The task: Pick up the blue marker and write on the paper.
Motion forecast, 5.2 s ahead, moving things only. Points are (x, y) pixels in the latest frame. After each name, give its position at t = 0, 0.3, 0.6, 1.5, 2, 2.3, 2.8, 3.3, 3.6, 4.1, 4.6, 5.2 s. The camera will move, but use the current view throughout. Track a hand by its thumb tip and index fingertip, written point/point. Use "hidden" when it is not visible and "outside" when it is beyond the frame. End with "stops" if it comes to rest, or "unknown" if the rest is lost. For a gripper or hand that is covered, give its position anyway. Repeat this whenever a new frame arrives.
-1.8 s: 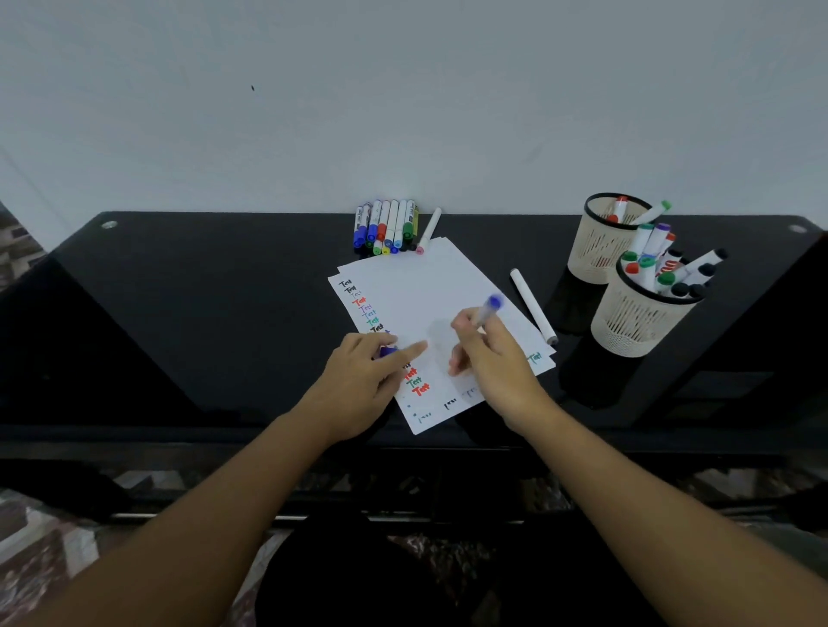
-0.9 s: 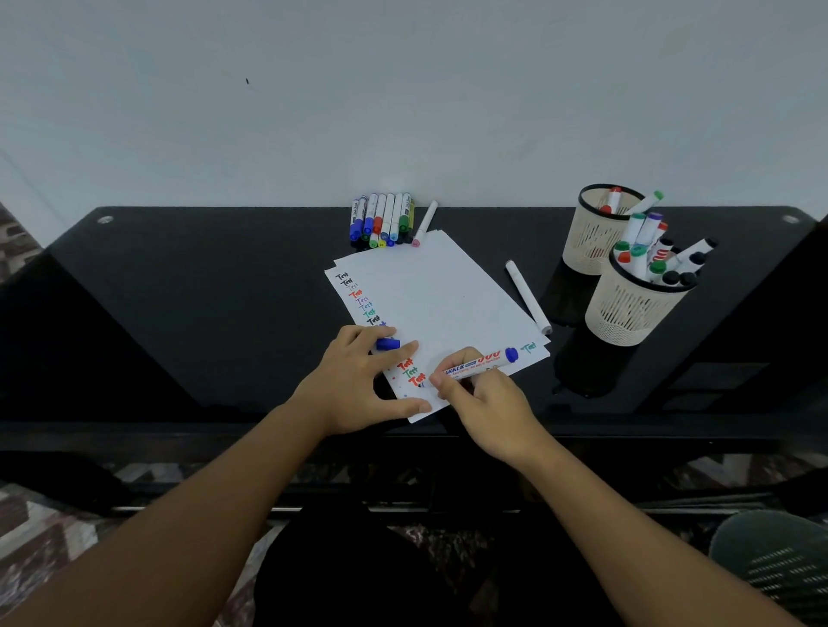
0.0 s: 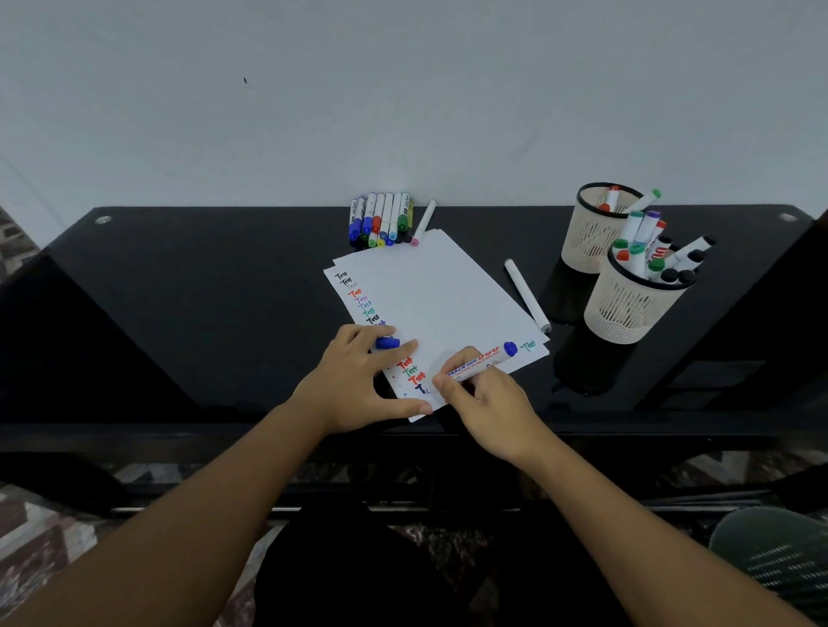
blue marker with white barrel: (476, 363) (479, 363) (477, 363) (476, 363) (487, 360) (490, 361) (451, 318) (426, 332) (430, 338) (438, 320) (457, 313) (463, 260)
blue marker cap: (387, 343) (387, 342) (386, 342) (386, 342) (385, 343) (386, 342) (378, 326) (387, 332) (394, 337) (417, 306) (439, 295) (471, 265)
left hand: (422, 398)/(412, 339) (423, 399)/(412, 339) (422, 399)/(413, 339) (422, 399)/(412, 340) (422, 403)/(416, 334) (397, 357)/(395, 309) (380, 333)/(381, 313) (385, 340)/(388, 321) (390, 345)/(392, 319) (413, 352)/(387, 302) (417, 354)/(393, 310) (422, 349)/(398, 304)
right hand: (438, 373)/(440, 379) (441, 372)/(442, 379) (439, 372)/(439, 377) (440, 369)/(445, 383) (447, 362)/(447, 363) (462, 358)/(451, 336) (443, 321)/(448, 289) (434, 330)/(420, 318) (416, 334)/(411, 310) (436, 316)/(405, 280) (439, 315)/(424, 281) (461, 288)/(468, 263)

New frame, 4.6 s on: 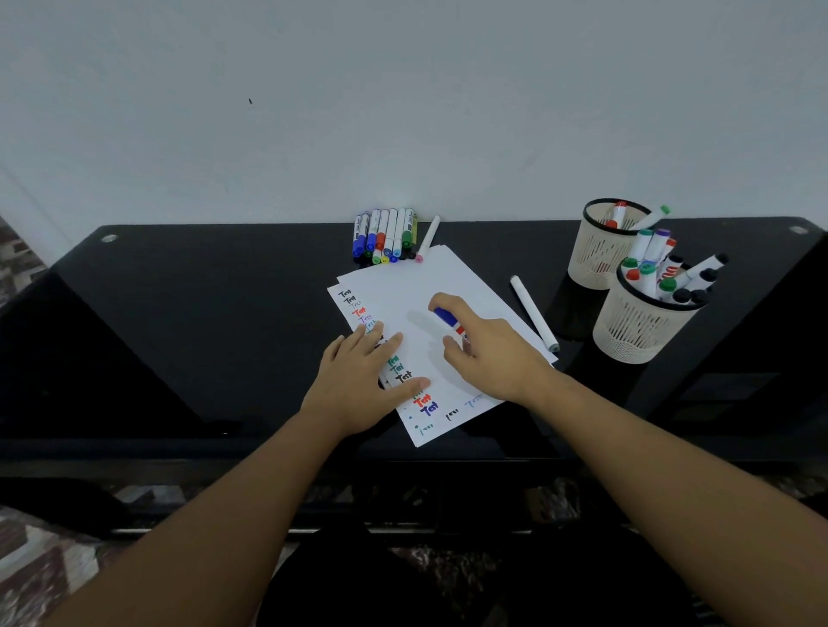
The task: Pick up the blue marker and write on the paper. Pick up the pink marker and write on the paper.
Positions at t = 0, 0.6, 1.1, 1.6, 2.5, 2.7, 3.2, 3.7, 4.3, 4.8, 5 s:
blue marker with white barrel: (463, 332) (469, 278) (530, 223) (626, 164) (610, 216) stops
blue marker cap: (445, 315) (478, 285) (507, 259) (603, 205) hidden hidden hidden hidden hidden hidden hidden
white marker with pink end: (428, 238) (428, 238) (428, 238) (428, 238) (428, 238) (428, 238) (426, 240) (415, 261) (375, 312) (395, 303) (403, 300)
white marker cap: hidden hidden hidden hidden hidden hidden hidden hidden (359, 312) (337, 309) (339, 305)
left hand: (423, 376)/(399, 329) (429, 371)/(404, 323) (434, 364)/(412, 320) (434, 363)/(412, 318) (411, 344)/(389, 304) (404, 342)/(385, 307) (400, 345)/(382, 311) (398, 343)/(381, 309) (359, 316)/(357, 299) (338, 308)/(335, 310) (344, 307)/(334, 286)
right hand: (446, 336)/(430, 301) (467, 308)/(475, 283) (517, 233)/(526, 228) (614, 173)/(632, 167) (481, 237)/(478, 235) (455, 261)/(442, 249) (436, 255)/(424, 248) (414, 265)/(418, 262) (375, 310)/(371, 304) (405, 280)/(384, 274) (403, 271)/(380, 270)

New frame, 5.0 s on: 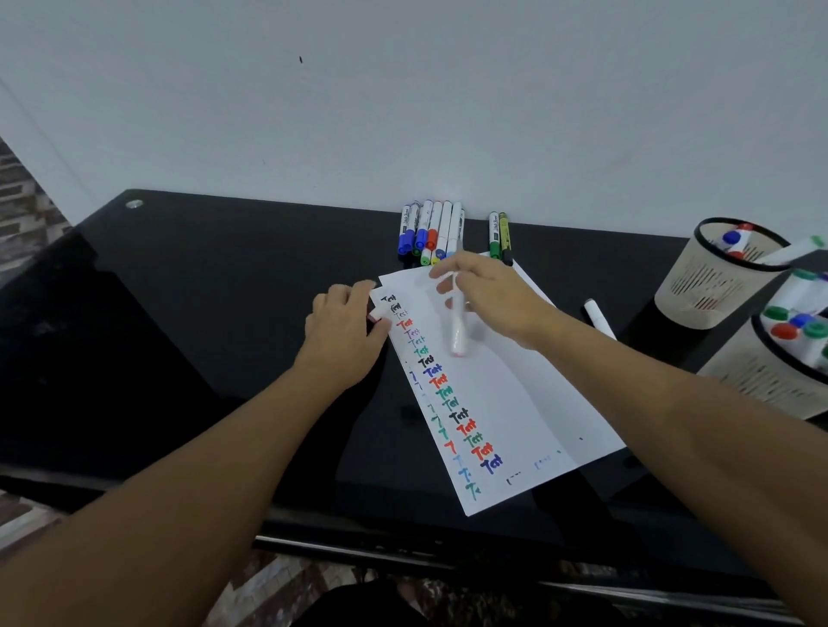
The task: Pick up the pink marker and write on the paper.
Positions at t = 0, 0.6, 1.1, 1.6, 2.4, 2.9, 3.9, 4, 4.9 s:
white marker with pink end: (458, 317) (455, 260) (452, 262) (451, 267) (445, 269) (451, 267) stops
left hand: (386, 316)/(375, 288) (388, 316)/(400, 291) (397, 322)/(397, 302) stops
right hand: (461, 281)/(433, 277) (428, 262)/(425, 270) (420, 264)/(418, 271) (419, 272)/(420, 277) (415, 274)/(415, 277) (419, 272)/(420, 277) (421, 271)/(424, 277) (421, 270)/(425, 277) (425, 267)/(428, 271)

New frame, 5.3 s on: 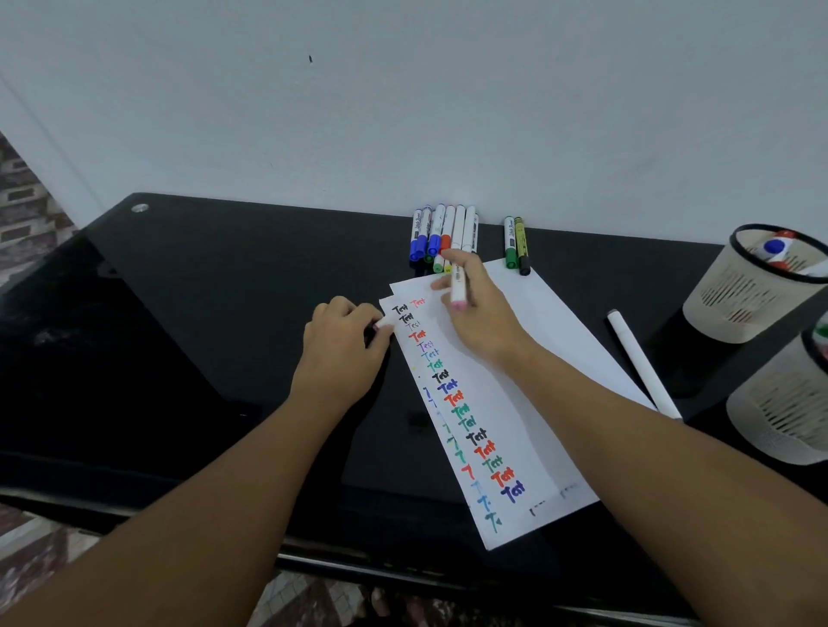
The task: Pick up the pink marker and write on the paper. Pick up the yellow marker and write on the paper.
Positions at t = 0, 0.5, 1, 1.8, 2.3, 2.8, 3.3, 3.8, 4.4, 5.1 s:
white marker with pink end: (458, 284) (445, 287) (456, 303) (443, 320) (443, 326) (456, 306) (513, 318) (587, 265) outside hidden
white marker cap: (386, 321) (386, 309) (388, 307) (407, 309) (420, 312) (444, 295) (527, 255) (565, 316) (799, 219) hidden
left hand: (387, 325)/(380, 321) (377, 317)/(382, 307) (379, 314)/(382, 303) (406, 333)/(388, 280) (404, 336)/(405, 304) (429, 353)/(404, 323) (440, 362)/(418, 302) (496, 399)/(472, 329) (498, 401)/(476, 333) (499, 391)/(473, 326)
right hand: (449, 298)/(438, 258) (445, 299)/(441, 257) (454, 304)/(443, 293) (435, 320)/(416, 281) (433, 320)/(409, 282) (445, 308)/(431, 278) (514, 294)/(487, 277) (567, 280)/(568, 295) (822, 179)/outside (777, 170)/(783, 181)

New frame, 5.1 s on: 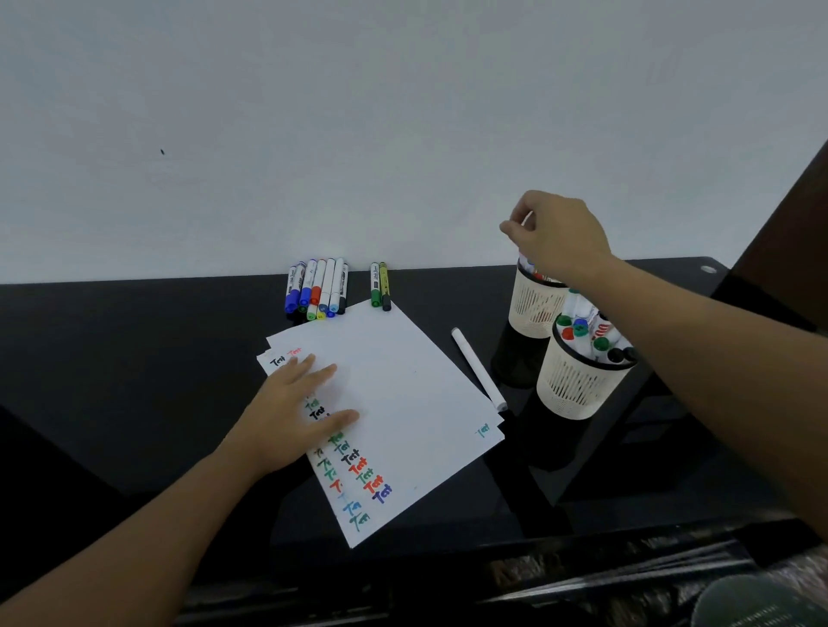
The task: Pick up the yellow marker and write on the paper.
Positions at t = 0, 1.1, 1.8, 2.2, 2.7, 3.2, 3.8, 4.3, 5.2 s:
yellow marker with black ends: (384, 286) (383, 298) (357, 323) (362, 359) (353, 363) (323, 352) (339, 333) (332, 332) (340, 330)
black marker cap: (387, 303) (381, 318) (339, 324) (309, 370) (309, 373) (288, 371) (264, 368) stops
left hand: (353, 413)/(335, 363) (327, 405)/(311, 366) (319, 386)/(294, 349) (297, 381)/(291, 354) (295, 383)/(297, 367) (276, 383)/(281, 351) (287, 387)/(282, 363) stops
right hand: (507, 219)/(515, 225) (389, 319)/(373, 309) (346, 327)/(338, 313) (307, 369)/(312, 370) (312, 376)/(320, 366) (336, 347)/(308, 330) (303, 340)/(308, 340) (298, 342)/(300, 350) (308, 339)/(311, 343)

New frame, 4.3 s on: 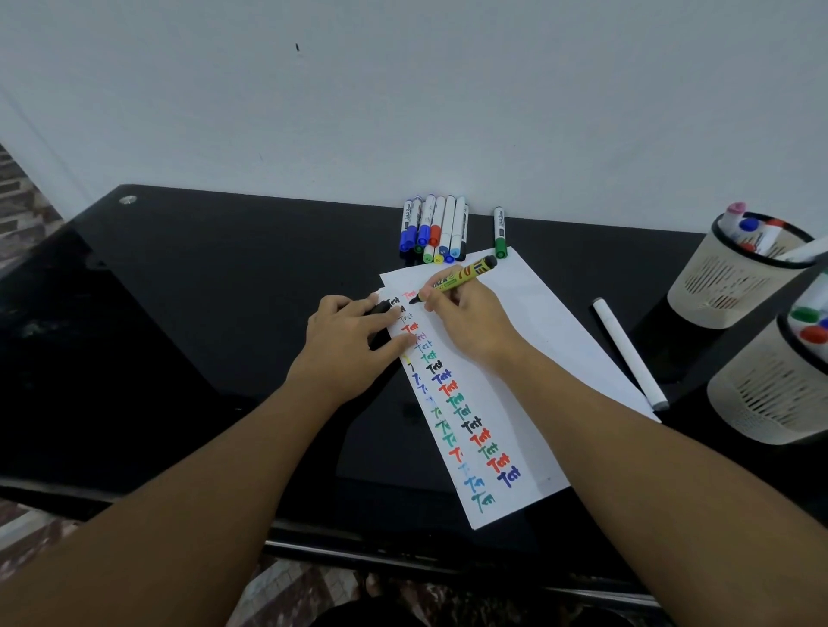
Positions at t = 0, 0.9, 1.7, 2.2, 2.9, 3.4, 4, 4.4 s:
yellow marker with black ends: (457, 278) (465, 278) (465, 275) (466, 289) (449, 293) (442, 306) (437, 316) hidden
black marker cap: (382, 306) (383, 306) (382, 305) (380, 311) (380, 301) (389, 305) (404, 307) hidden
left hand: (408, 333)/(396, 302) (409, 334)/(395, 303) (409, 333)/(395, 302) (378, 319)/(370, 304) (368, 310)/(377, 296) (379, 312)/(386, 295) (389, 320)/(391, 268) (423, 346)/(395, 300)
right hand: (424, 284)/(423, 293) (434, 282)/(433, 287) (433, 281)/(436, 289) (447, 276)/(434, 273) (442, 302)/(444, 285) (437, 308)/(428, 296) (423, 316)/(411, 279) (433, 307)/(416, 266)

